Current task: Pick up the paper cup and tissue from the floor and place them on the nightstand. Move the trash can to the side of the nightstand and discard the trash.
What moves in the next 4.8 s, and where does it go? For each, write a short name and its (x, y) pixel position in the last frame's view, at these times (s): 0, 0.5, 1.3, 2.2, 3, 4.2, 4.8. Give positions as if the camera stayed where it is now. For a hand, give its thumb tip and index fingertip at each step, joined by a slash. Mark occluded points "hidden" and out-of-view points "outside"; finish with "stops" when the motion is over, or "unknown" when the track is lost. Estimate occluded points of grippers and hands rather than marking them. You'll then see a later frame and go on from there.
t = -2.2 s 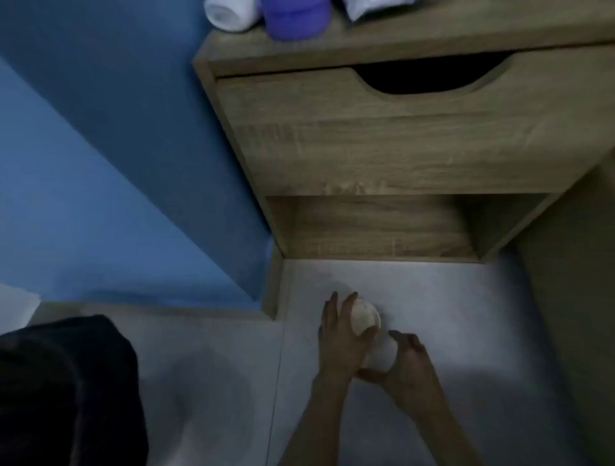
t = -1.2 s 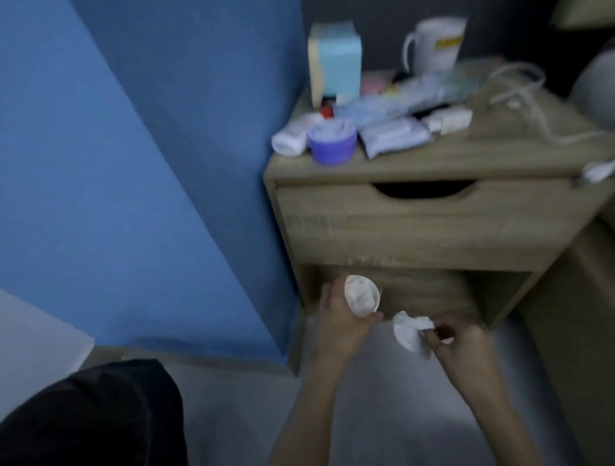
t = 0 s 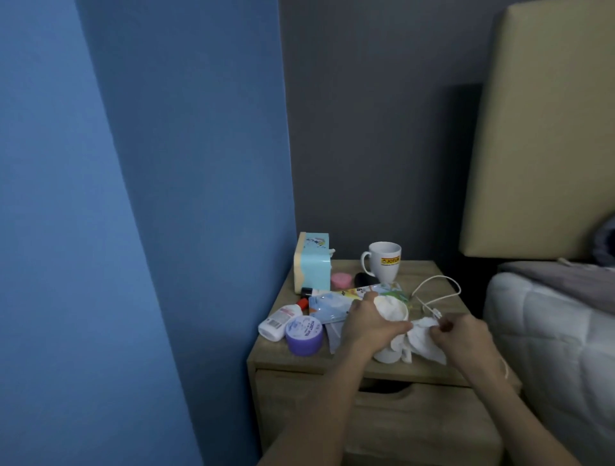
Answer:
white paper cup: (389, 327) (395, 325) (401, 319) (398, 315) stops
crumpled white tissue: (425, 338) (428, 330) (433, 332) (430, 326) stops
left hand: (414, 323)/(384, 294) (420, 317)/(387, 293) (429, 324)/(376, 280) outside unknown
right hand: (434, 329)/(437, 335) (437, 331)/(443, 318) (438, 353)/(432, 318) outside unknown

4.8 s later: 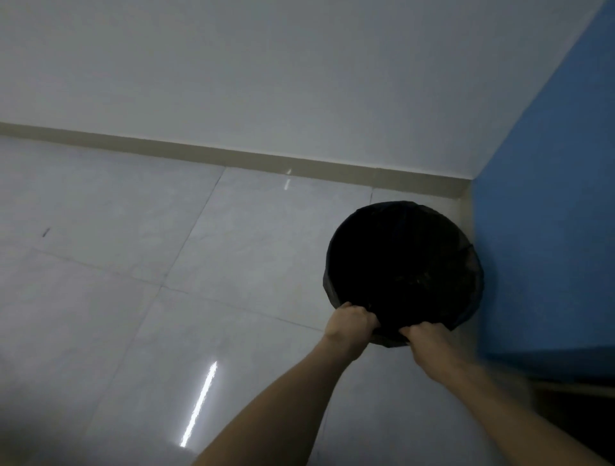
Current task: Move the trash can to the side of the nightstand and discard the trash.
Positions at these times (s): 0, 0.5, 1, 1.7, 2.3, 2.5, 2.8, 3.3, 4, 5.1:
trash can with black liner: (404, 272) outside outside outside stops
left hand: (362, 323)/(375, 318) outside outside outside outside outside outside outside outside unknown
right hand: (419, 337)/(405, 342) outside outside unknown

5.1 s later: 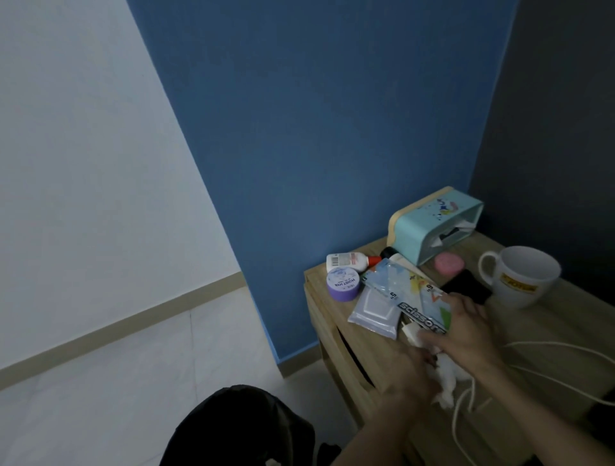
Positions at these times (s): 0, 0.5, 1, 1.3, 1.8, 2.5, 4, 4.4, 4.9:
crumpled white tissue: (448, 377) (330, 336) outside outside outside outside outside hidden hidden
trash can with black liner: (240, 432) (240, 432) (240, 432) (240, 432) outside (220, 430) (208, 331) stops
plastic scissors package: (411, 294) (354, 294) (228, 423) (232, 454) outside outside outside hidden hidden
wooden drawer: (348, 365) (348, 365) (348, 365) (348, 365) (348, 365) (348, 365) (348, 365) (348, 365) (356, 383)
left hand: (433, 380)/(426, 357) (324, 350)/(319, 345) outside outside outside outside/(165, 458) (201, 352)/(212, 343) (319, 361)/(315, 347) (360, 376)/(346, 363)
right hand: (420, 334)/(443, 299) (364, 328)/(387, 299) (227, 459)/(251, 414) outside/(247, 432) outside/(297, 452) (251, 433)/(260, 428) (276, 306)/(254, 321) (367, 337)/(372, 341) (384, 377)/(391, 365)

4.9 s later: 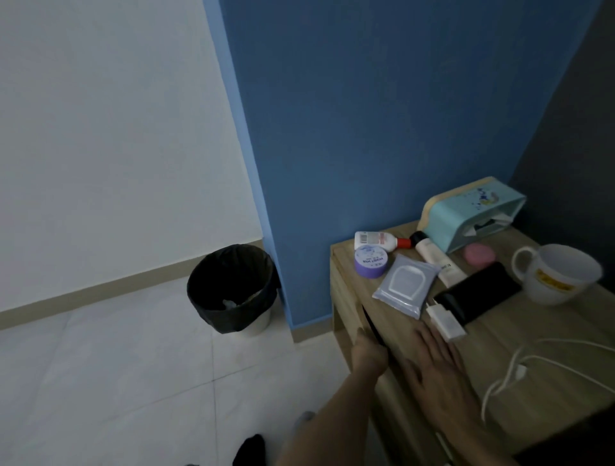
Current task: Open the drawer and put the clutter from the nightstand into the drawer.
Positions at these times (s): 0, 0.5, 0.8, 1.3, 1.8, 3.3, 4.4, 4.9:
wooden drawer: (373, 354) (376, 360) (371, 366) (352, 378) (330, 384) (317, 336) stops
pack of wet wipes: (406, 284) (406, 284) (406, 284) (406, 284) (406, 284) (406, 291) (326, 326) (320, 321)
white charger plug: (446, 322) (446, 322) (446, 322) (446, 322) (446, 322) (442, 322) (367, 347) (356, 336)
left hand: (382, 346)/(367, 333) (386, 349)/(364, 332) (381, 355)/(353, 333) (336, 372)/(316, 349) (292, 375)/(274, 361) (407, 318)/(380, 294) (335, 359)/(318, 325) unknown
right hand: (408, 348)/(413, 340) (411, 357)/(417, 334) (412, 358)/(417, 334) (409, 358)/(416, 336) (410, 360)/(415, 345) (442, 345)/(463, 341) (354, 355)/(364, 364) unknown

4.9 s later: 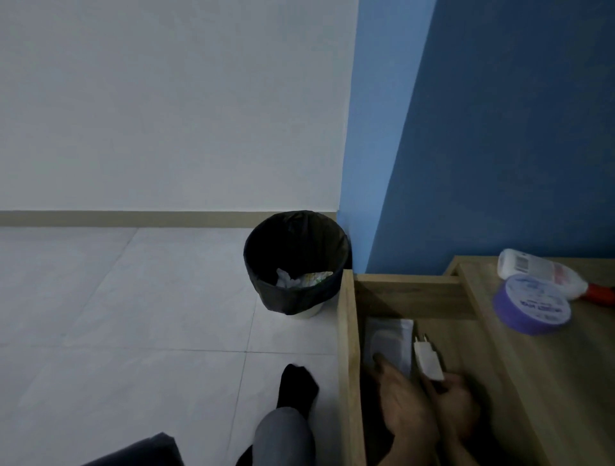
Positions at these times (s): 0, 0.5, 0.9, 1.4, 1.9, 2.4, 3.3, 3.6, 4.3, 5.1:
pack of wet wipes: (406, 362) (396, 354) stops
white charger plug: (448, 393) (432, 370) (422, 353) stops
round purple jar: (531, 304) (531, 304) (540, 305) (510, 315) (413, 370) (407, 401) (401, 423) (391, 421) stops
white glue bottle with red cap: (546, 274) (546, 274) (545, 274) (522, 273) (501, 326) (452, 408) (433, 428) (428, 418) stops
white tube with black cap: outside outside outside outside outside outside outside outside outside (593, 326)

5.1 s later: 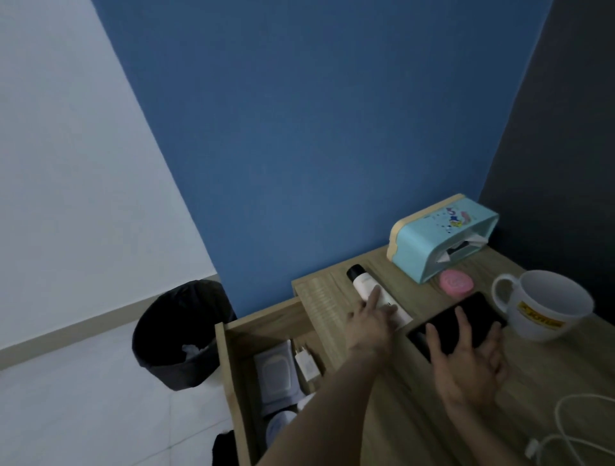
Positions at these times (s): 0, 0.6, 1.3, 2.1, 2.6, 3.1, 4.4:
white tube with black cap: (377, 295) (337, 322) (277, 439) hidden hidden hidden outside
flat black phone: (456, 326) (426, 329) (305, 381) (321, 465) outside stops
small round pink container: (456, 282) (456, 282) (456, 282) (456, 282) (456, 282) (456, 282) (298, 376)
left hand: (394, 318)/(396, 305) (358, 352)/(334, 320) (297, 449)/(292, 441) unknown
right hand: (432, 328)/(462, 311) (389, 340)/(423, 330) (310, 426)/(306, 384) outside (367, 364)/(361, 341) (412, 326)/(444, 289) (294, 401)/(299, 383)

